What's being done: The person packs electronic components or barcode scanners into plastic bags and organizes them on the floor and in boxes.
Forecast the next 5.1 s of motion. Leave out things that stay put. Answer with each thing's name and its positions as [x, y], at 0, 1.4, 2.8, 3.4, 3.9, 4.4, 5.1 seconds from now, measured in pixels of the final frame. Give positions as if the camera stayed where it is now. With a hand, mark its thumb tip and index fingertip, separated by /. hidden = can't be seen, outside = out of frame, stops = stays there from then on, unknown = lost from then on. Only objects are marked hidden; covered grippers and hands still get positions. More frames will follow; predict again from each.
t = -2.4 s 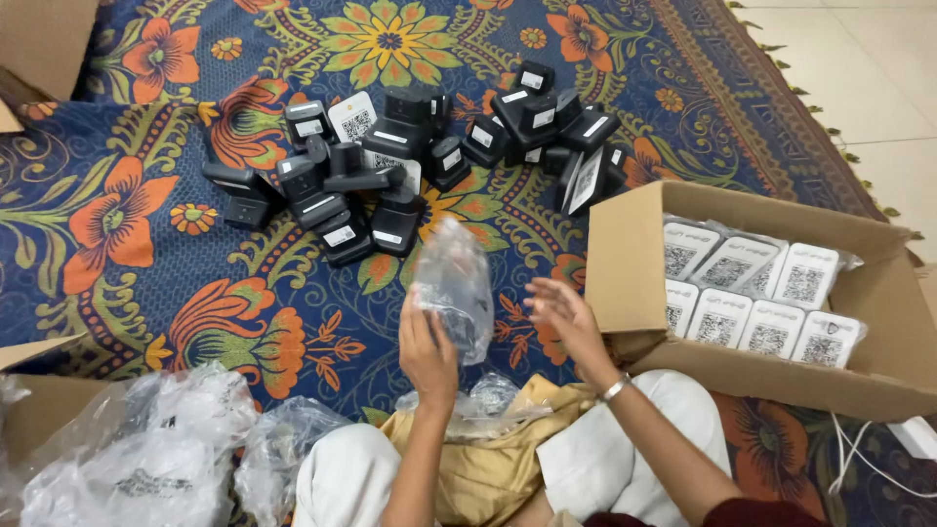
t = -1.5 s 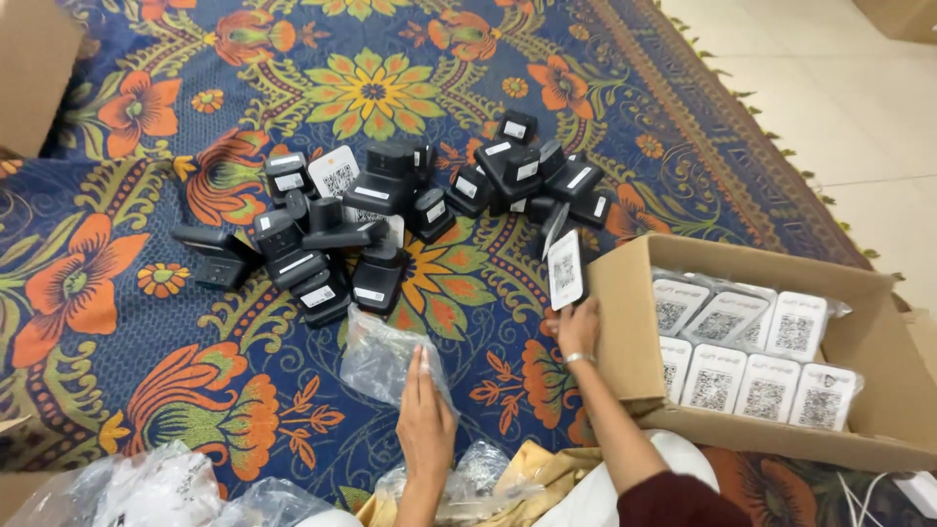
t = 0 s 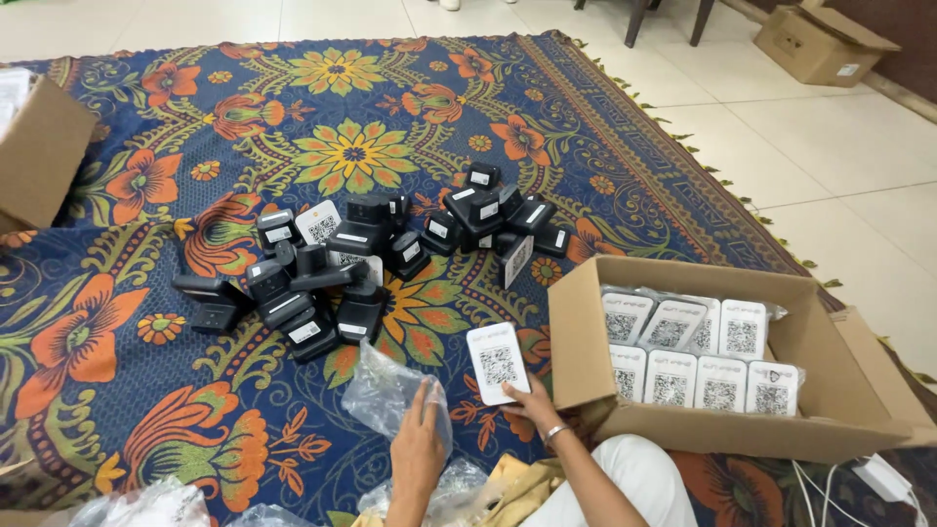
white-faced QR code device: [498, 363] [476, 438] [531, 368] [520, 387] [504, 367] [499, 370] [515, 439]
clear plastic bag: [389, 395] [464, 402] [468, 415] [424, 391] [456, 348] [502, 379] [498, 406]
left hand: [432, 429]/[434, 388] [440, 400]/[449, 351] [461, 367]/[485, 337] [471, 381]/[476, 343] [527, 410]/[531, 376] [560, 418]/[567, 392] [460, 374]/[453, 343]
right hand: [508, 382]/[512, 371] [484, 418]/[482, 412] [557, 367]/[533, 362] [534, 378]/[512, 380] [526, 389]/[510, 373] [513, 392]/[501, 380] [515, 401]/[515, 399]

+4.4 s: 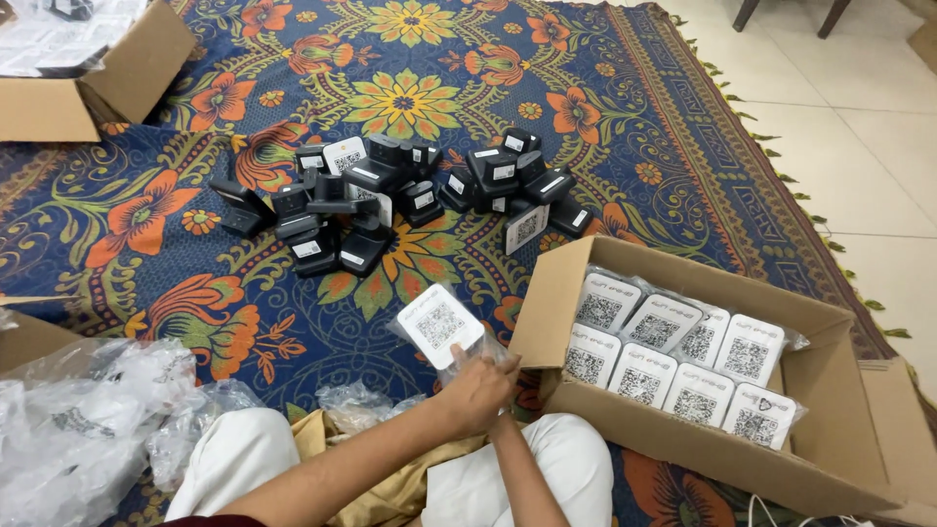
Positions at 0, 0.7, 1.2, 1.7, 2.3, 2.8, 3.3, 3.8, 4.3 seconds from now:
white-faced QR code device: [442, 326] [425, 388] [428, 391] [427, 393] [426, 394] [425, 392] [422, 392] [425, 395] [428, 397]
clear plastic bag: [457, 340] [433, 360] [438, 363] [439, 362] [437, 364] [438, 360] [435, 367] [436, 381] [439, 384]
left hand: [494, 388]/[508, 365] [411, 323]/[414, 294] [417, 308]/[426, 302] [417, 303]/[421, 298] [416, 303]/[424, 297] [407, 314]/[401, 270] [435, 307]/[444, 317] [457, 347]/[458, 343] [436, 340]/[448, 314]
right hand: [470, 356]/[465, 344] [442, 356]/[445, 355] [466, 346]/[467, 342] [486, 336]/[494, 328] [460, 344]/[479, 312] [458, 346]/[503, 312] [459, 358]/[461, 338] [462, 340]/[460, 334] [463, 341]/[462, 336]

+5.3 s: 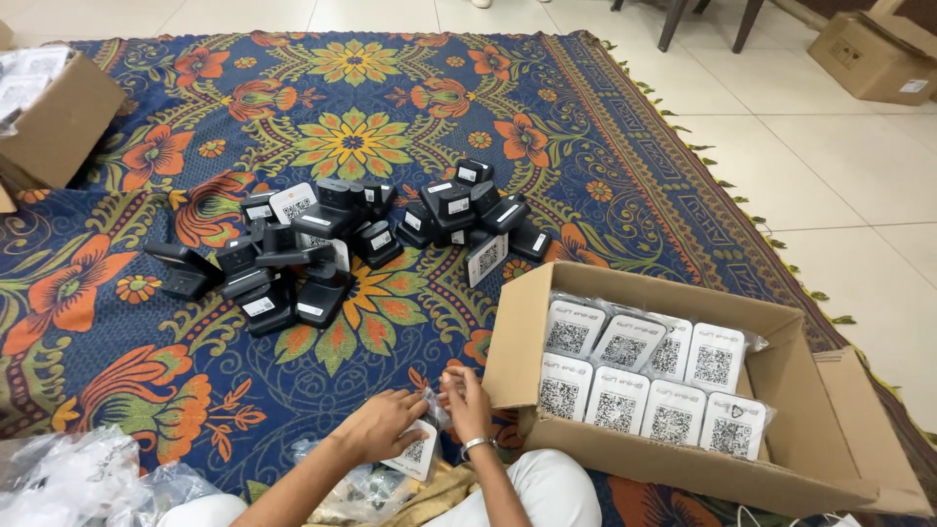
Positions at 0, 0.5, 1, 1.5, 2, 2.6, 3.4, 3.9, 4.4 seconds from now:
white-faced QR code device: [411, 446] [415, 440] [392, 394] [483, 389] [633, 440] [663, 417] [728, 342] [688, 347] [707, 346]
clear plastic bag: [420, 432] [417, 432] [392, 396] [479, 390] [630, 433] [664, 413] [729, 339] [689, 344] [708, 343]
left hand: [423, 436]/[420, 412] [425, 421]/[409, 408] [365, 387]/[370, 399] [447, 408]/[451, 394] [590, 452]/[583, 427] [609, 429]/[601, 406] [678, 390]/[654, 367] [677, 396]/[654, 388] [653, 406]/[644, 398]
right hand: [445, 374]/[446, 370] [447, 372]/[449, 370] [434, 387]/[448, 374] [498, 419]/[522, 377] [624, 476]/[658, 435] [656, 436]/[692, 377] [741, 349]/[743, 324] [693, 361]/[695, 339] [641, 371]/[695, 350]

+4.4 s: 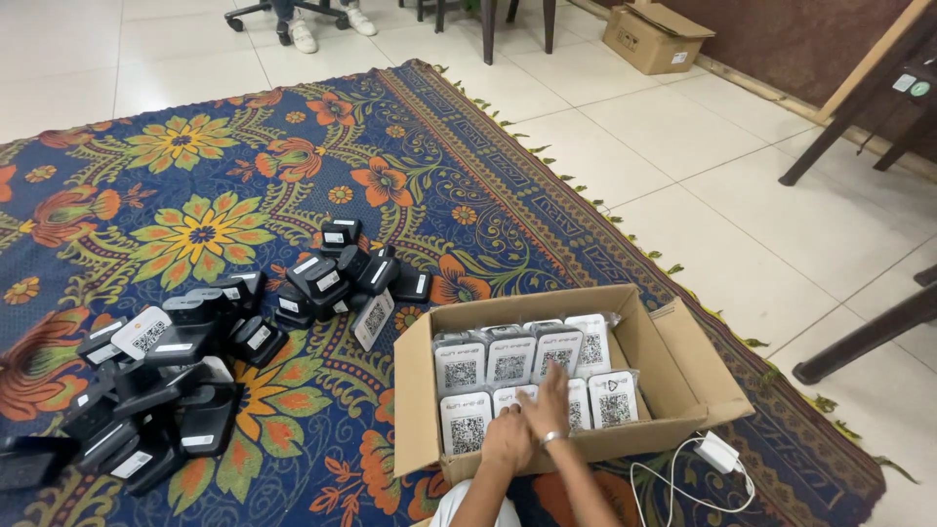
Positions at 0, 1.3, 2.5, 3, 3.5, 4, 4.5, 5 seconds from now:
left hand: [531, 423]/[524, 415] outside outside outside outside outside outside outside
right hand: [517, 391]/[554, 358] outside outside outside outside outside/[361, 500] [377, 522]/[380, 524] [388, 514]/[390, 516]

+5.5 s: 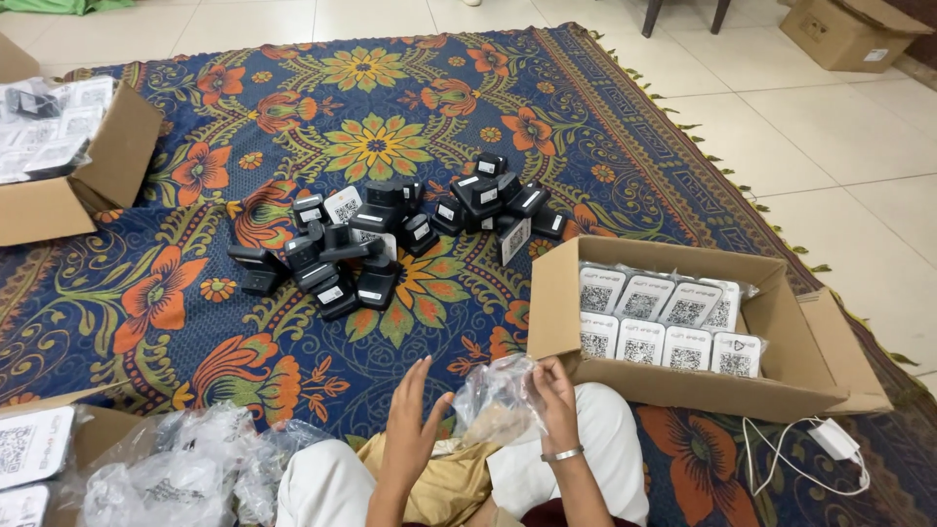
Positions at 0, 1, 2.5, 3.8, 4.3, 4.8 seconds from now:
clear plastic bag: [498, 398] [504, 385] [476, 373] [483, 371] [483, 381] [474, 398]
left hand: [449, 395]/[426, 358] [453, 400]/[440, 368] [391, 369]/[394, 367] [393, 359]/[400, 337] [417, 352]/[426, 354] [389, 348]/[397, 354]
right hand: [537, 368]/[535, 373] [560, 375]/[551, 360] [562, 365]/[559, 368] [576, 366]/[569, 329] [574, 366]/[561, 332] [572, 370]/[550, 342]

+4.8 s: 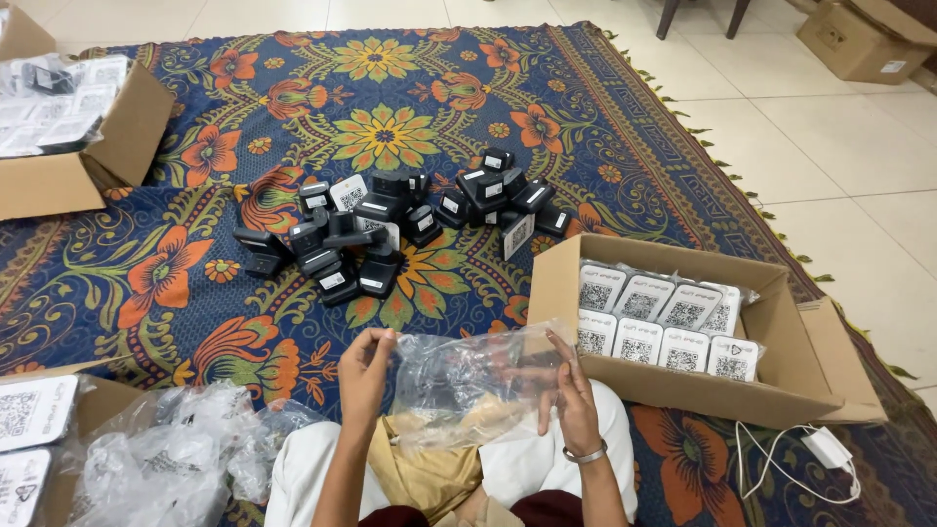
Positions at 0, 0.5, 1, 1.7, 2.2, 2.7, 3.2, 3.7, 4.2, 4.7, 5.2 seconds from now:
clear plastic bag: [471, 386] [464, 370] [443, 357] [452, 355] [449, 353] [430, 342] [416, 328] [432, 331] [469, 350] [452, 312] [422, 237]
left hand: [390, 334]/[397, 341] [363, 332]/[384, 326] [359, 333]/[374, 336] [372, 326]/[382, 325] [360, 329]/[349, 317] [480, 376]/[460, 336] [493, 410]/[483, 351] [490, 397]/[498, 353] [455, 375]/[471, 339] [416, 316]/[424, 280] [439, 260]/[440, 224]
right hand: [569, 363]/[549, 335] [566, 364]/[553, 330] [547, 363]/[495, 342] [549, 355]/[517, 329] [539, 357]/[509, 330] [520, 359]/[495, 341] [514, 344]/[480, 316] [525, 352]/[468, 351] [501, 364]/[482, 335] [502, 340]/[492, 319] [514, 315]/[504, 304]

